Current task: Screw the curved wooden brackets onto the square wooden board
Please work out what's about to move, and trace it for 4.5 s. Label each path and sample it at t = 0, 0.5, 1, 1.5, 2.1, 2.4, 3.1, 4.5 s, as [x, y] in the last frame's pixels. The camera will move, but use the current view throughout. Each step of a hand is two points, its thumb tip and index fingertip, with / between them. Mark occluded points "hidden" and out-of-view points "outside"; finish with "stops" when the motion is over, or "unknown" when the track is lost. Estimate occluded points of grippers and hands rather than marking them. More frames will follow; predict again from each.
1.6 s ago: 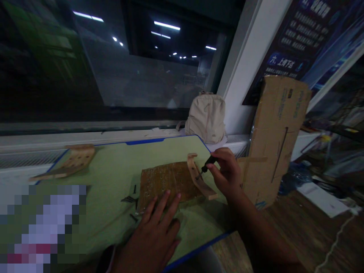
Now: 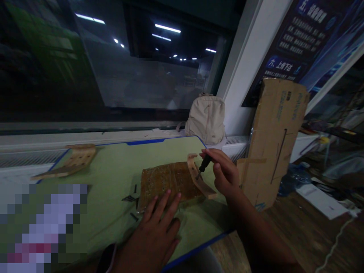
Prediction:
right hand: [214, 166]/[205, 153] [213, 165]/[207, 156] [215, 162]/[208, 155] [211, 164]/[206, 154] [211, 162]/[207, 154] [210, 165]/[210, 158] [211, 161]/[210, 154] [216, 166]/[206, 152]

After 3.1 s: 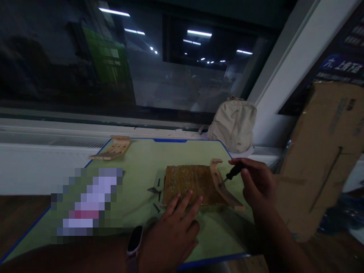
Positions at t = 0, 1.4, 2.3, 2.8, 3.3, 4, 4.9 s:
right hand: [241, 169]/[241, 162] [247, 176]/[237, 159] [236, 172]/[250, 160] [241, 169]/[246, 161] [239, 168]/[242, 160] [237, 170]/[241, 163] [237, 170]/[241, 162]

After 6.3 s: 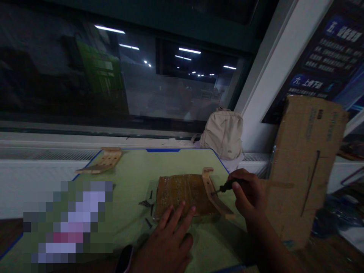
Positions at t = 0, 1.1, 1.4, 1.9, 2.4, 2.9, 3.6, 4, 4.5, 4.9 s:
black-handled screwdriver: [226, 187] [227, 185] [224, 183] stops
right hand: [234, 183]/[233, 179] [229, 178]/[233, 173] [232, 180]/[227, 171] [235, 179]/[229, 171] [230, 181]/[228, 174] [227, 181]/[225, 172] [230, 180]/[226, 167] [228, 179]/[228, 171] [229, 179]/[225, 168] [224, 181]/[226, 169]

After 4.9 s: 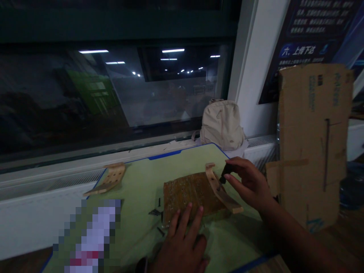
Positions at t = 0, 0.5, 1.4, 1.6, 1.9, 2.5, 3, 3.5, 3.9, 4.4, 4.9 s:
right hand: [225, 174]/[224, 162] [230, 170]/[233, 165] [228, 173]/[228, 164] [231, 169]/[229, 164] [229, 173]/[227, 165] [232, 173]/[227, 167] [230, 174]/[231, 166] [229, 172]/[230, 166] [228, 173]/[234, 166] [225, 176]/[229, 176] [229, 170]/[234, 156]

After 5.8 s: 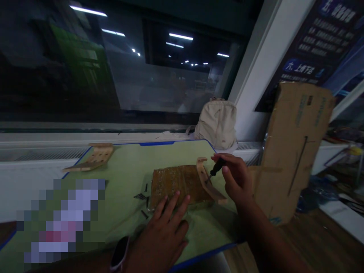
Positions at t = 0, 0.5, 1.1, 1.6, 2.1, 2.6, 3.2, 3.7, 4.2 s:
right hand: [224, 167]/[222, 159] [224, 168]/[217, 155] [221, 166]/[217, 156] [222, 166]/[219, 156] [227, 167]/[218, 153] [228, 169]/[220, 151] [225, 168]/[218, 152] stops

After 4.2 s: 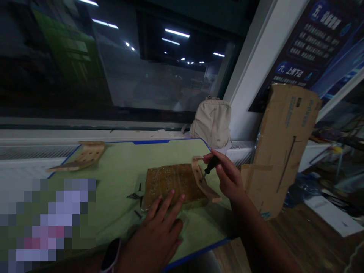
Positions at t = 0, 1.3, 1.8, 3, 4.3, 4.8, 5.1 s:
right hand: [217, 166]/[211, 151] [212, 164]/[220, 155] [213, 164]/[220, 156] [220, 168]/[212, 152] [214, 163]/[218, 155] [213, 163]/[221, 157] [217, 164]/[211, 151]

